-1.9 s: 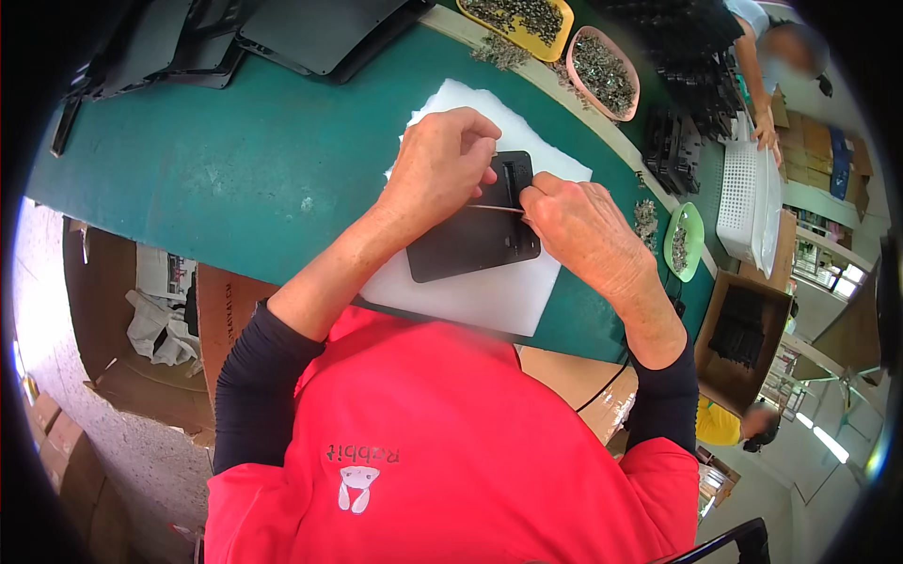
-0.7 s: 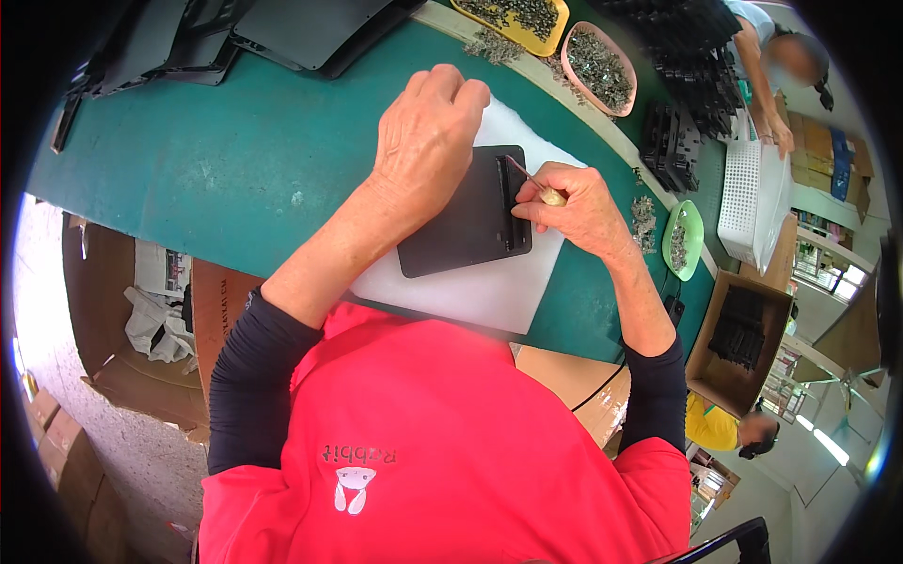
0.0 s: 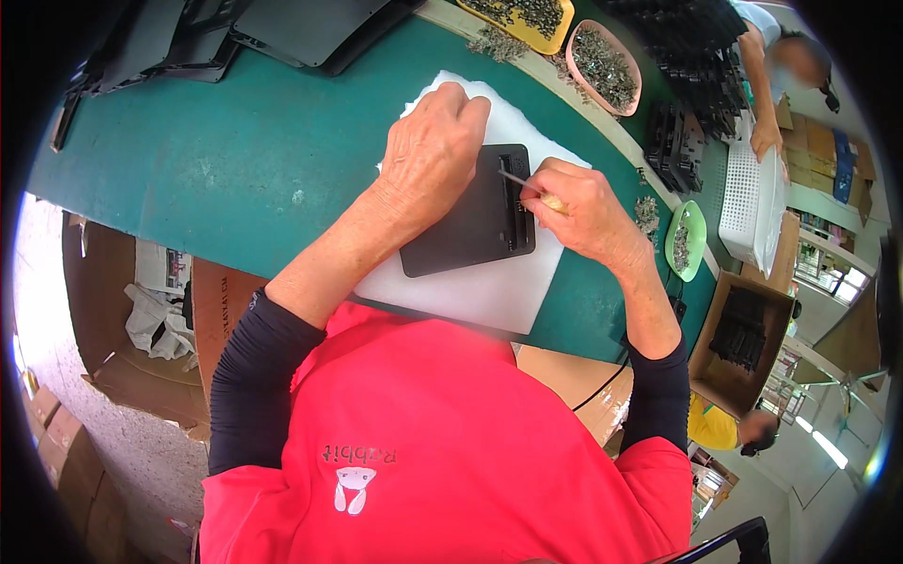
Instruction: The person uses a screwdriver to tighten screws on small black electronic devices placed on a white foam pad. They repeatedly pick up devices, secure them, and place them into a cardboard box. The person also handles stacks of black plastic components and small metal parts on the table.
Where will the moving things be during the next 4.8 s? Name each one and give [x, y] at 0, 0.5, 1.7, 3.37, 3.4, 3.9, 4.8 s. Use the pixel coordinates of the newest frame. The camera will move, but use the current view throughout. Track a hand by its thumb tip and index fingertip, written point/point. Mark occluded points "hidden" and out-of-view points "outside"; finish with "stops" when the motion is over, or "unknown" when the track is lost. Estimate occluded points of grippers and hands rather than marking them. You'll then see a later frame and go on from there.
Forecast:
yellow-handled screwdriver: [538, 190] [541, 176] [527, 185] [532, 212] [531, 212] [533, 212] [525, 211]
left hand: [460, 129]/[479, 107] [470, 123]/[478, 112] [479, 154]/[481, 148] [498, 231]/[492, 157] [499, 231]/[492, 158] [499, 234]/[494, 163] [493, 225]/[496, 161]
right hand: [535, 202]/[535, 196] [525, 205]/[534, 196] [509, 203]/[515, 197] [542, 247]/[539, 207] [542, 247]/[538, 208] [543, 250]/[543, 211] [530, 243]/[534, 207]

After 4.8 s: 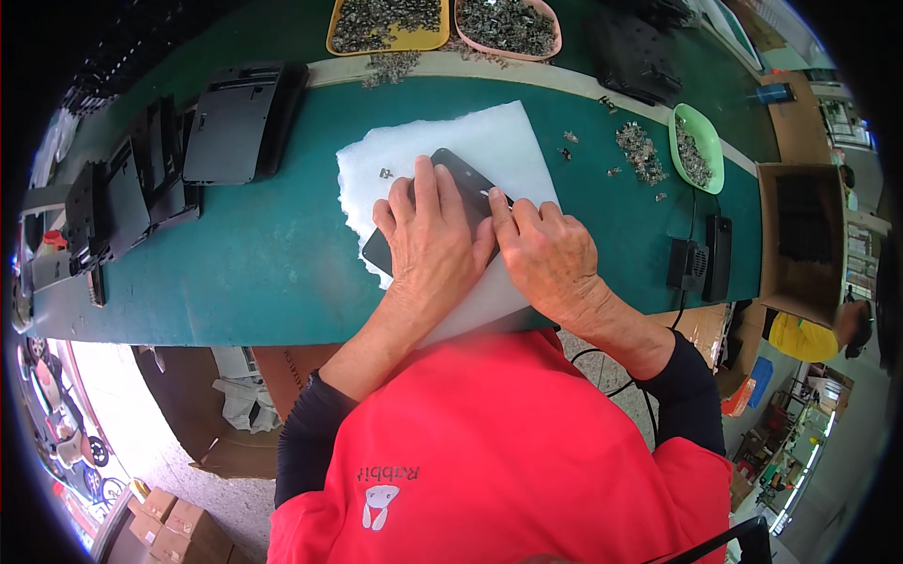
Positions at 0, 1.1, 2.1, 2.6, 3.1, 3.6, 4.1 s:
yellow-handled screwdriver: [494, 200] [512, 215] [508, 196] [511, 211] [488, 203] stops
left hand: [474, 226]/[442, 170] [467, 221]/[427, 158] [453, 197]/[414, 155] [465, 229]/[428, 159] [466, 224]/[430, 157] [471, 225]/[434, 158] [474, 226]/[435, 157]
right hand: [513, 227]/[500, 192] [527, 234]/[530, 226] [518, 205]/[511, 202] [535, 231]/[519, 208] [520, 232]/[500, 197] [525, 229]/[498, 197] [523, 228]/[511, 212]

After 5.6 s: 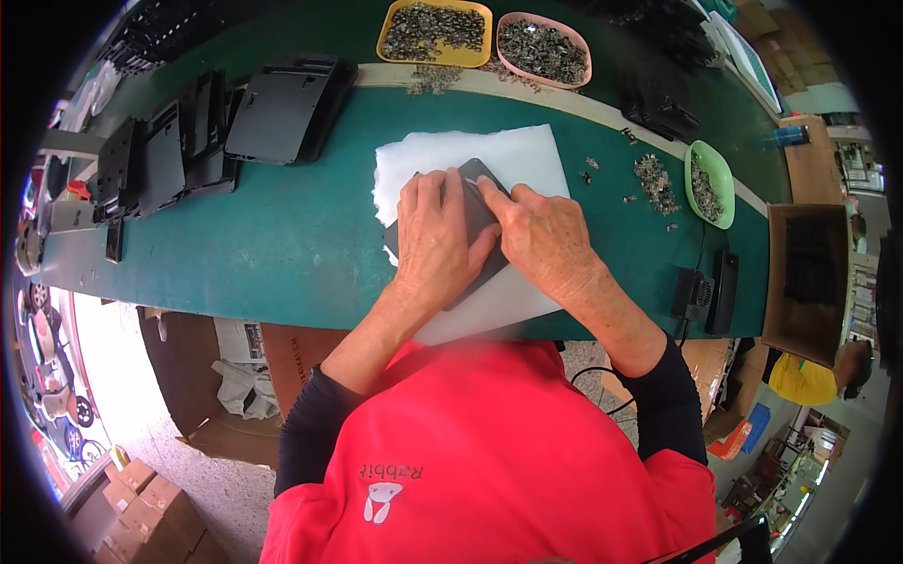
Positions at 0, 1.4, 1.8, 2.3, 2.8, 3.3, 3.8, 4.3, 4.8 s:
yellow-handled screwdriver: [483, 189] [576, 187] [511, 237] [506, 246] [520, 239] [560, 228] [540, 230] [556, 156] [519, 150]
black plastic plate: [454, 231] [468, 211] [446, 206] [445, 208] [449, 207] [451, 208] stops
left hand: [482, 231]/[455, 171] [495, 248]/[520, 223] [478, 257]/[482, 225] [480, 251]/[483, 241] [487, 253]/[488, 215] [495, 247]/[493, 220] [499, 252]/[495, 227] [503, 250]/[507, 205] [499, 250]/[506, 213]
right hand: [512, 214]/[490, 182] [569, 200]/[557, 204] [526, 247]/[535, 254] [511, 254]/[529, 258] [525, 241]/[523, 242] [542, 246]/[546, 240] [515, 222]/[515, 201] [526, 162]/[525, 166] [497, 155]/[503, 144]

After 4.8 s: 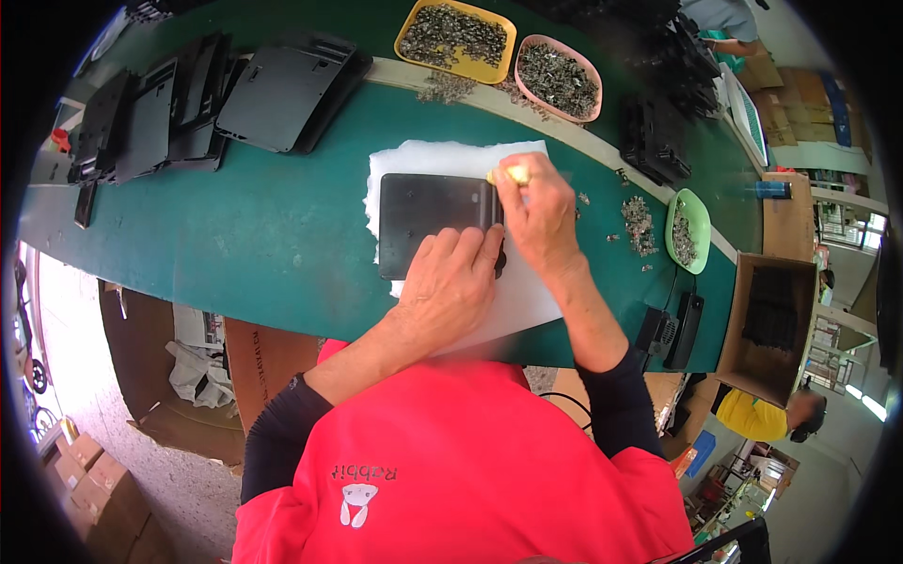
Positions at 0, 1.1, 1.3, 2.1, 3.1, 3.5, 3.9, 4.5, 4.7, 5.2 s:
yellow-handled screwdriver: [519, 175] [543, 200] [539, 219] [706, 180] [695, 159] [693, 155] [700, 163] [681, 191] [681, 181] [673, 145]
black plastic plate: [440, 226] [456, 218] [537, 199] [669, 137] [655, 140] [653, 145] [645, 152] [661, 150] [656, 147] [654, 143]
left hand: [483, 272]/[496, 236] [488, 262]/[505, 227] [532, 220]/[549, 188] [640, 180]/[626, 159] [663, 159]/[630, 123] [671, 171]/[632, 122] [480, 53]/[461, 2] [308, 75]/[273, 39] [312, 71]/[281, 35] [312, 74]/[279, 34]
right hand: [497, 177]/[504, 167] [526, 207]/[519, 205] [511, 231]/[496, 227] [699, 156]/[691, 158] [679, 149]/[672, 155] [682, 148]/[678, 158] [693, 152]/[681, 159] [649, 186]/[687, 171] [648, 172]/[687, 177] [638, 138]/[662, 166]

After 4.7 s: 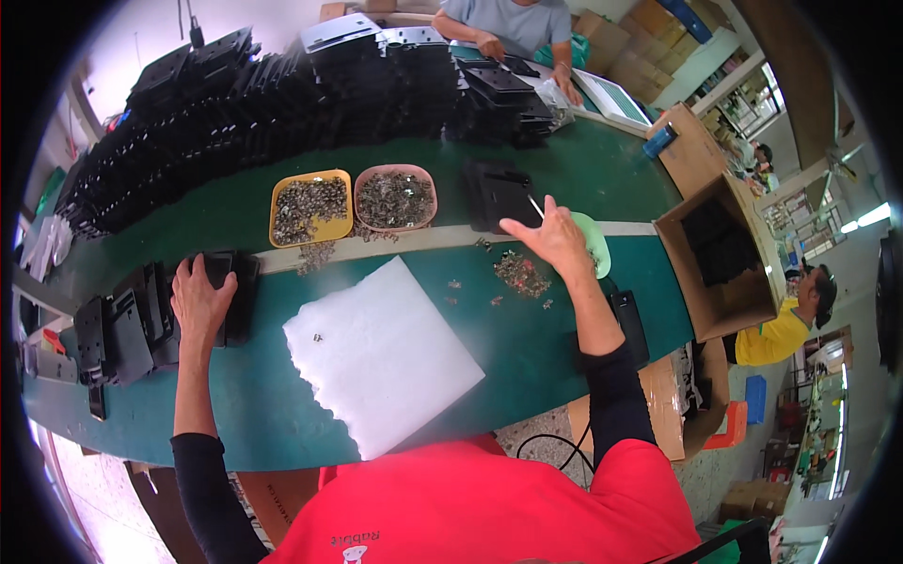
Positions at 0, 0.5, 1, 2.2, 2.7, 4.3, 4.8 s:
yellow-handled screwdriver: [540, 211] [515, 188] [508, 174] [504, 166] [470, 260] [445, 318] [453, 301]
black plastic plate: [210, 296] [207, 296] hidden [207, 297] [323, 348] [386, 361] [393, 362]
small metal clip: hidden hidden hidden hidden hidden [406, 337] [429, 321]
right hand: [504, 226]/[548, 202] [479, 205]/[521, 209] [487, 199]/[521, 165] [468, 177]/[512, 173] [473, 274]/[473, 271] [414, 333]/[413, 338] [430, 316]/[437, 321]

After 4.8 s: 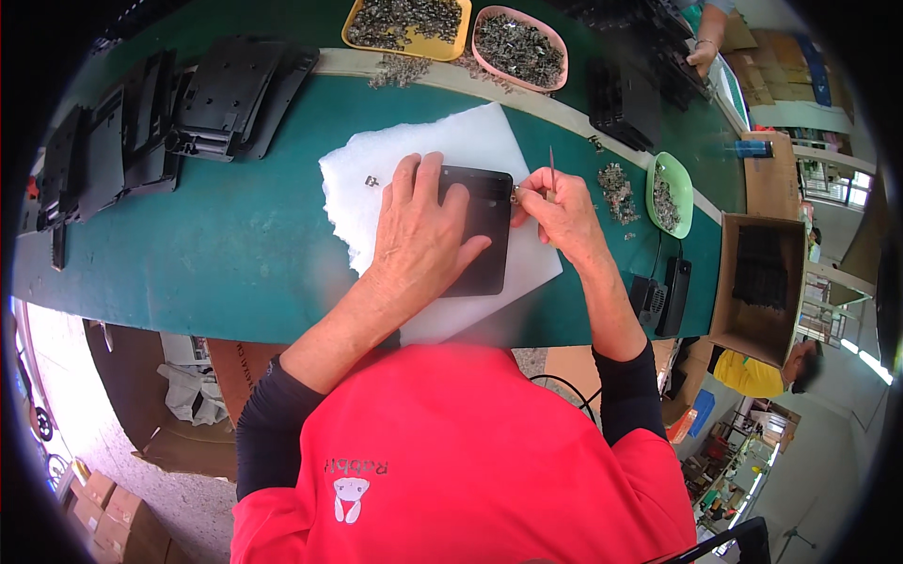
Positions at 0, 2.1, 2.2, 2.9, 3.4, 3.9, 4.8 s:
yellow-handled screwdriver: [553, 188] [518, 176] [521, 174] [534, 181] [529, 173] [527, 176] [594, 196]
black plastic plate: [460, 231] [449, 238] [450, 236] [472, 251] stops
left hand: [472, 242]/[455, 192] [460, 233]/[444, 194] [460, 229]/[445, 192] [473, 204]/[472, 181] [469, 198]/[470, 172] [469, 200]/[470, 178] [485, 195]/[495, 162]
right hand: [521, 193]/[522, 201] [488, 178]/[488, 172] [490, 179]/[491, 173] [495, 194]/[497, 194] [492, 192]/[496, 193] [488, 192]/[499, 196] [579, 181]/[574, 177]

